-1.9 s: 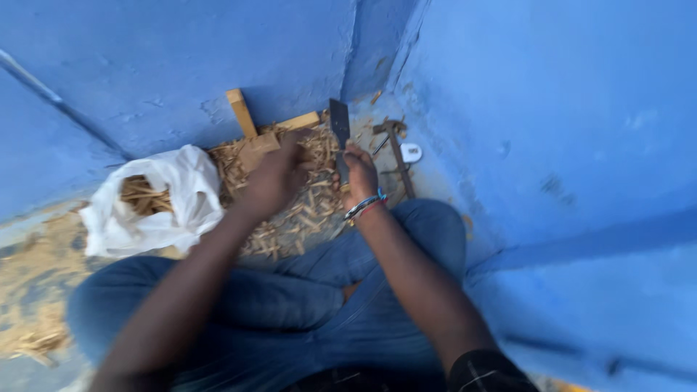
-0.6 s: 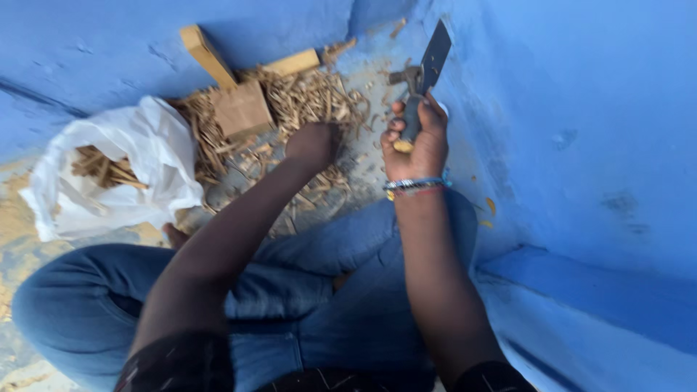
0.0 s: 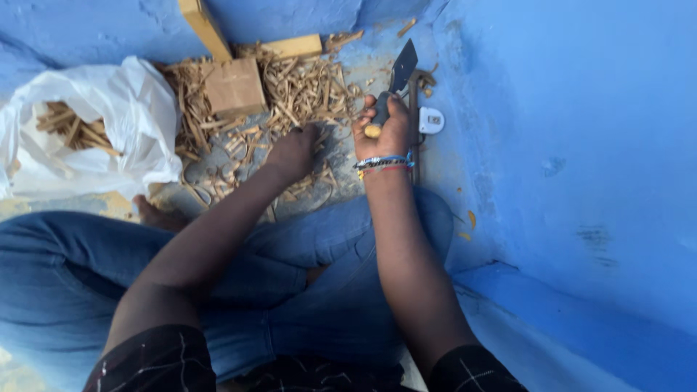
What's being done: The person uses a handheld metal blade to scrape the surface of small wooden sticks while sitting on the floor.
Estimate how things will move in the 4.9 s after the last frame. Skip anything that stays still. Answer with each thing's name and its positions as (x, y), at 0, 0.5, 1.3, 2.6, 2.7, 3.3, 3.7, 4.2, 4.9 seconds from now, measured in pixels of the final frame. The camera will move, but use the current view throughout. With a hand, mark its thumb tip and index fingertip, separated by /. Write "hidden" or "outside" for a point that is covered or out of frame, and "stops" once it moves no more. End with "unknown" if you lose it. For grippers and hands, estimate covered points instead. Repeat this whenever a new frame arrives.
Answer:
wide flat metal chisel with grey handle: (393, 88) (374, 96) (300, 123) (272, 117) (273, 115) (259, 115) (258, 120) (248, 131) (237, 149)
small thin wooden stick: hidden (281, 164) (233, 95) hidden hidden hidden (200, 80) (198, 76) (202, 80)
left hand: (316, 152)/(311, 132) (275, 168)/(291, 155) (227, 107)/(239, 105) (224, 106)/(228, 100) (219, 101)/(221, 98) (217, 107)/(219, 97) (202, 110)/(205, 105) (203, 108)/(207, 91) (201, 107)/(212, 93)
right hand: (392, 96)/(386, 96) (376, 108)/(379, 101) (300, 139)/(304, 130) (275, 137)/(280, 125) (275, 137)/(279, 124) (264, 137)/(268, 125) (261, 140)/(266, 130) (253, 157)/(258, 137) (243, 169)/(247, 147)

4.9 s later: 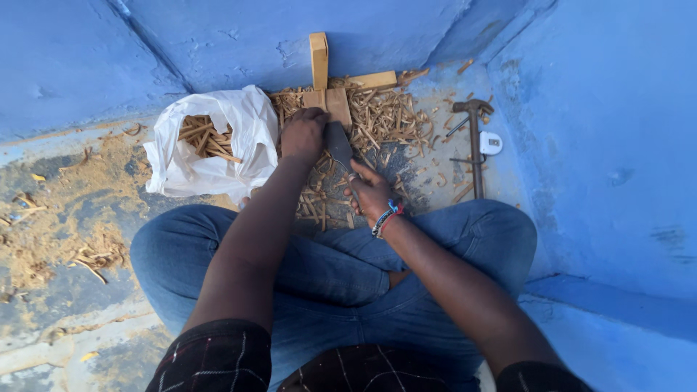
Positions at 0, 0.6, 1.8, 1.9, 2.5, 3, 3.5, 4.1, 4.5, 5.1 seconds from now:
wide flat metal chisel with grey handle: (344, 161) (335, 149) (338, 124) (340, 126) (337, 128) (330, 137) (331, 140) (330, 142) (331, 134) (334, 134)
left hand: (319, 125)/(328, 115) (318, 127)/(325, 115) (334, 130)/(342, 108) (333, 130)/(342, 108) (335, 135)/(338, 112) (315, 125)/(307, 101) (321, 115)/(322, 114) (313, 114)/(316, 116) (327, 125)/(316, 114) (330, 120)/(317, 100)
right hand: (349, 178)/(350, 160) (336, 162)/(339, 150) (339, 142)/(342, 131) (339, 144)/(343, 132) (337, 148)/(338, 136) (340, 149)/(336, 139) (345, 149)/(336, 143) (337, 151)/(334, 140) stops

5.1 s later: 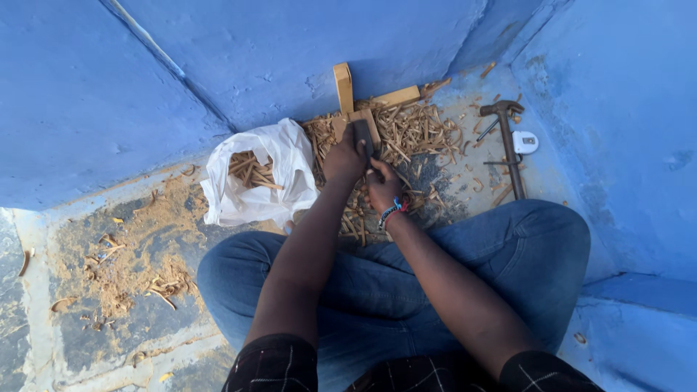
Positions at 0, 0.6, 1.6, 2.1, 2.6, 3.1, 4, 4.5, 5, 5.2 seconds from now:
wide flat metal chisel with grey handle: (366, 154) (363, 154) (356, 143) (397, 150) (386, 154) (384, 152) (381, 169) (371, 179) (366, 155) (365, 153)
left hand: (361, 141)/(347, 124) (348, 134)/(354, 118) (345, 139)/(340, 138) (362, 148)/(363, 135) (364, 148)/(363, 140) (362, 148)/(362, 145) (376, 166)/(386, 188) (371, 174)/(385, 187) (366, 142)/(372, 150) (363, 143)/(367, 156)
right hand: (369, 171)/(369, 161) (361, 173)/(363, 161) (360, 160)/(361, 151) (392, 162)/(398, 153) (386, 165)/(389, 156) (384, 163)/(386, 153) (383, 184)/(384, 169) (378, 193)/(374, 182) (367, 158)/(366, 148) (368, 162)/(369, 149)

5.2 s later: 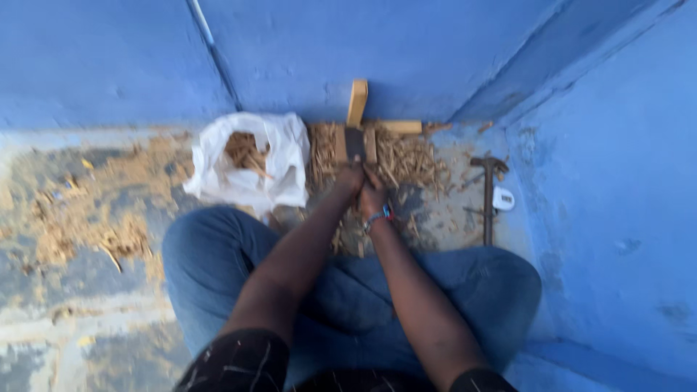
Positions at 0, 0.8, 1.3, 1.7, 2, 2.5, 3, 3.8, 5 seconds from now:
wide flat metal chisel with grey handle: (357, 160) (409, 160) (366, 160) (357, 157) (357, 159) (367, 161) (363, 161) (353, 185) (376, 147)
small thin wooden stick: hidden hidden hidden (330, 132) (334, 127) (340, 129) (346, 132) stops
left hand: (358, 150)/(357, 164) (357, 163)/(357, 157) (333, 162)/(336, 151) (333, 160)/(334, 151) (337, 157)/(336, 148) (344, 168)/(341, 158) (345, 157)/(347, 146) (354, 175)/(367, 191) (372, 154)/(375, 168)
right hand: (358, 169)/(362, 158) (403, 175)/(404, 173) (365, 162)/(359, 161) (355, 161)/(364, 154) (349, 159)/(355, 152) (358, 169)/(366, 161) (360, 173)/(367, 163) (360, 200)/(357, 187) (372, 176)/(377, 162)

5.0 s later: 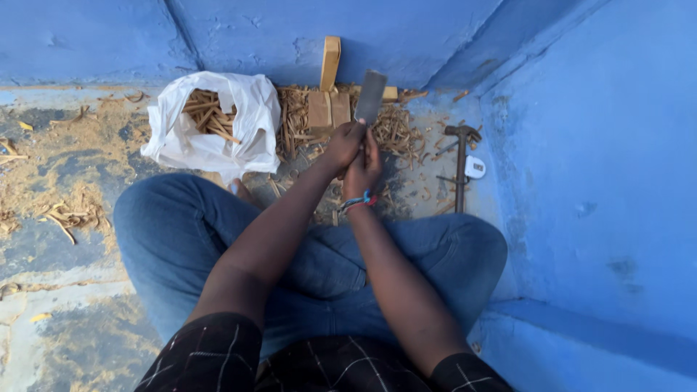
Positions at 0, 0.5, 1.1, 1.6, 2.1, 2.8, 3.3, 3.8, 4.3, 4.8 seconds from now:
wide flat metal chisel with grey handle: (364, 118) (344, 150) (337, 131) (355, 133) (349, 140) (340, 144) (333, 135) (331, 129) (360, 139) (345, 142)
left hand: (360, 125)/(362, 140) (345, 146)/(353, 157) (336, 126)/(343, 140) (328, 130)/(323, 116) (328, 126)/(334, 118) (334, 140)/(347, 160) (330, 135)/(341, 150) (328, 125)/(332, 142) (323, 130)/(327, 122) (325, 126)/(328, 119)
right hand: (359, 149)/(365, 134) (352, 164)/(351, 154) (341, 147)/(339, 141) (353, 148)/(356, 137) (348, 148)/(352, 139) (344, 158)/(343, 148) (337, 150)/(336, 142) (339, 143)/(338, 134) (357, 148)/(360, 140) (344, 151)/(347, 142)

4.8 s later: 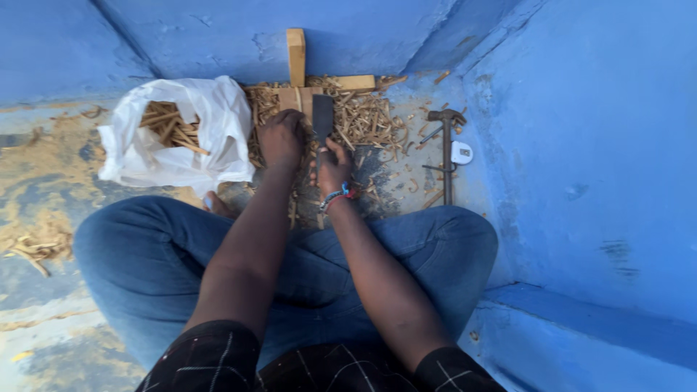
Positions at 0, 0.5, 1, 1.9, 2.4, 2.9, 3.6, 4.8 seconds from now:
wide flat metal chisel with grey handle: (322, 138) (323, 143) (314, 142) (329, 138) (328, 144) (324, 146) (317, 144) (307, 127)
left hand: (299, 124)/(302, 116) (319, 136)/(330, 160) (315, 139)/(326, 157) (305, 135)/(309, 122) (298, 127)/(299, 121) (299, 132)/(290, 105) (312, 149)/(306, 121) (302, 124)/(303, 98)
right hand: (322, 148)/(325, 138) (324, 156)/(323, 146) (317, 154)/(313, 147) (328, 153)/(332, 141) (328, 154)/(333, 144) (323, 159)/(327, 148) (319, 160)/(320, 150) (312, 150)/(315, 139)

